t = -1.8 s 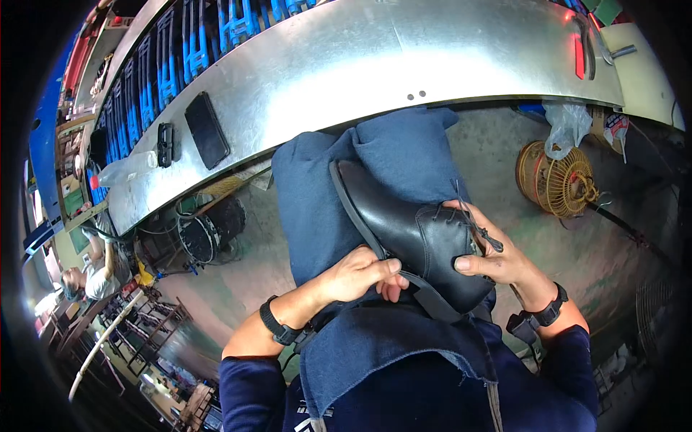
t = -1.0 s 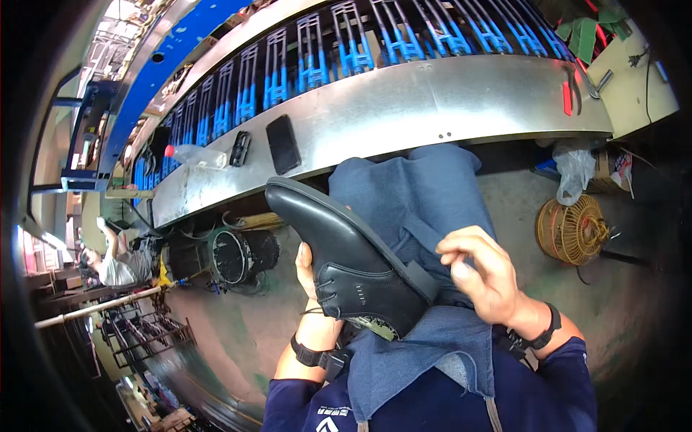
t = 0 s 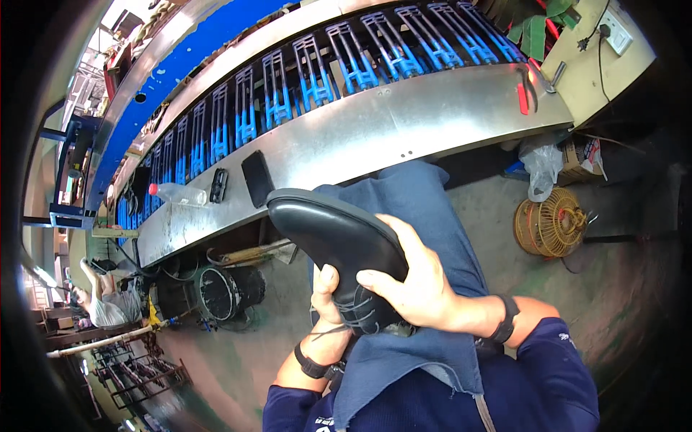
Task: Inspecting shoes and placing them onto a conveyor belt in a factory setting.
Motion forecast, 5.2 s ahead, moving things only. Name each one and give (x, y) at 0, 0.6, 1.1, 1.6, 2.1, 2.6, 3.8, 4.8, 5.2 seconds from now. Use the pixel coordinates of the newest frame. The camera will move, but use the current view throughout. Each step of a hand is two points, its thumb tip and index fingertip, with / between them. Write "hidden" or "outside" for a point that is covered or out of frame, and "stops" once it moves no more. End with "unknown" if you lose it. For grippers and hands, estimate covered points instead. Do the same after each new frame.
black leather lace-up shoe with sole: (346, 251) (398, 232) (392, 217) (385, 226) (362, 255) (455, 247) (299, 86) hidden hidden
left hand: (323, 270)/(356, 229) (395, 225)/(358, 180) (387, 187)/(375, 164) (377, 203)/(359, 180) (345, 240)/(350, 218) (417, 282)/(422, 225) (319, 56)/(302, 57) (348, 123)/(334, 107) (350, 129)/(335, 108)
right hand: (366, 283)/(382, 220) (390, 210)/(387, 148) (387, 181)/(385, 159) (373, 199)/(383, 164) (361, 243)/(370, 202) (500, 209)/(479, 211) (457, 132)/(459, 113) (458, 127)/(461, 112) (506, 49)/(511, 44)

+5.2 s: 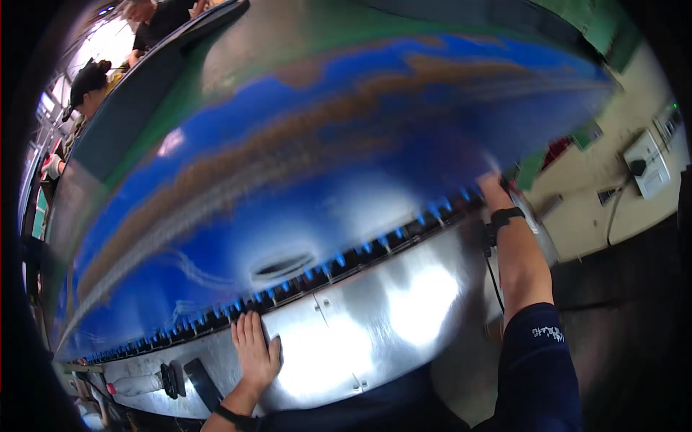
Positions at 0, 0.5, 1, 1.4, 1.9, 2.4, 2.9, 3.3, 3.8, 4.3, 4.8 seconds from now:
black leather shoe upper on a last: hidden (457, 174) (397, 349) outside outside outside outside outside outside outside outside
black rubber sole: (211, 22) (211, 22) (171, 30) outside outside outside outside outside outside outside outside
left hand: (276, 340)/(254, 314) (300, 347)/(281, 315) (109, 110)/(134, 76) outside outside/(271, 422) outside unknown
right hand: (465, 158)/(471, 148) (459, 177)/(462, 166) (444, 374)/(451, 354) outside outside outside outside outside outside outside outside

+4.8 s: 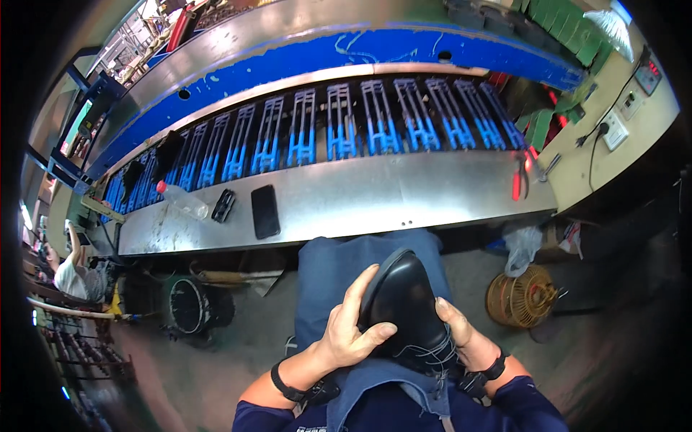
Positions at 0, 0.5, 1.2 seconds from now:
black leather shoe upper on a last: (411, 313) (425, 312) (336, 309)
black rubber sole: (374, 286) (403, 271) (361, 279)
left hand: (398, 326)/(368, 262) (398, 306)/(389, 259) (313, 283)/(336, 262)
right hand: (437, 297)/(398, 297) (448, 282)/(407, 288) (364, 319)/(379, 305)

